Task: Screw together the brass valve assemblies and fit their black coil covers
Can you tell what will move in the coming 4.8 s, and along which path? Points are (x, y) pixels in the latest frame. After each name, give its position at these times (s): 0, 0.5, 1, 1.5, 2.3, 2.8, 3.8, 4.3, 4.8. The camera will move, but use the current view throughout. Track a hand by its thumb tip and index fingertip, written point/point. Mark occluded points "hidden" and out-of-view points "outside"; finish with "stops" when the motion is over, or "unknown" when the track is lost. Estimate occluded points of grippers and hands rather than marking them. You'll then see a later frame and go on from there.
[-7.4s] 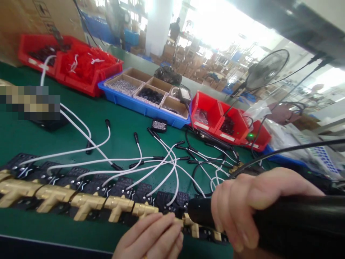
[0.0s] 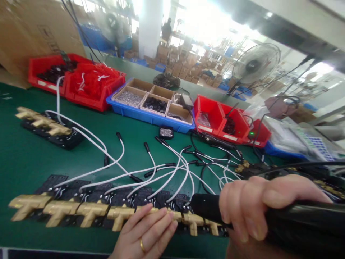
black electric screwdriver: (278, 223) outside hidden (223, 217) (186, 209) (203, 209) hidden hidden (189, 197)

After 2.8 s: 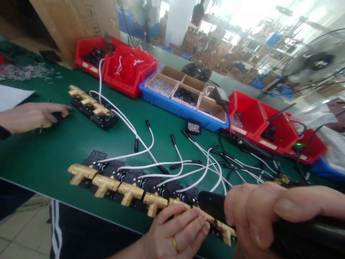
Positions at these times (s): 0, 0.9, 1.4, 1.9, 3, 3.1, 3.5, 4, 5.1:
black electric screwdriver: (286, 230) hidden hidden hidden (287, 216) (287, 215) (281, 214) hidden (215, 192)
left hand: (196, 235)/(208, 230) (198, 234)/(208, 232) (198, 235)/(208, 228) (169, 225)/(180, 218) (173, 223)/(181, 220) (173, 223)/(182, 220) (174, 223)/(183, 220) (175, 221)/(183, 220) (179, 220)/(185, 222)

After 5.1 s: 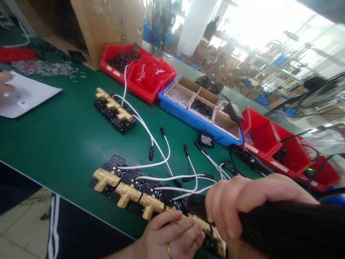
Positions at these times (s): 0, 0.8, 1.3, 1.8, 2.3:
black electric screwdriver: (272, 225) hidden (296, 232) (276, 224) hidden
left hand: (195, 239)/(200, 241) (170, 230)/(176, 223) (170, 231)/(177, 223) stops

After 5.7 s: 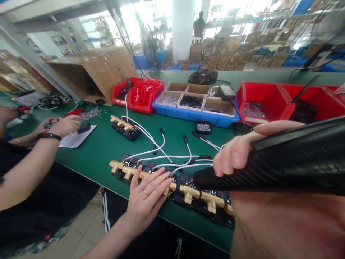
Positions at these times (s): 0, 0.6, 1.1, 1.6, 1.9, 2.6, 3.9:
black electric screwdriver: (275, 164) (217, 146) (201, 135) (196, 146) (193, 153) (177, 137) (175, 131)
left hand: (165, 189)/(173, 181) (166, 193)/(173, 189) (165, 194)/(174, 190) (166, 197)/(175, 192) (166, 198)/(176, 193) (166, 195)/(175, 192) (166, 191)/(174, 190)

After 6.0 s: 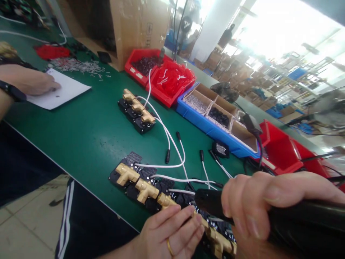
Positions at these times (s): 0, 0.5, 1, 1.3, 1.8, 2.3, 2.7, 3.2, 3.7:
black electric screwdriver: (286, 223) (276, 216) (279, 219) (279, 221) hidden hidden hidden hidden hidden
left hand: (192, 240)/(203, 230) (193, 239)/(204, 231) (194, 237)/(203, 229) (194, 237)/(204, 231) (194, 235)/(204, 229) (186, 238)/(194, 227) (155, 220)/(176, 211) (158, 218)/(173, 210) (163, 211)/(173, 208)

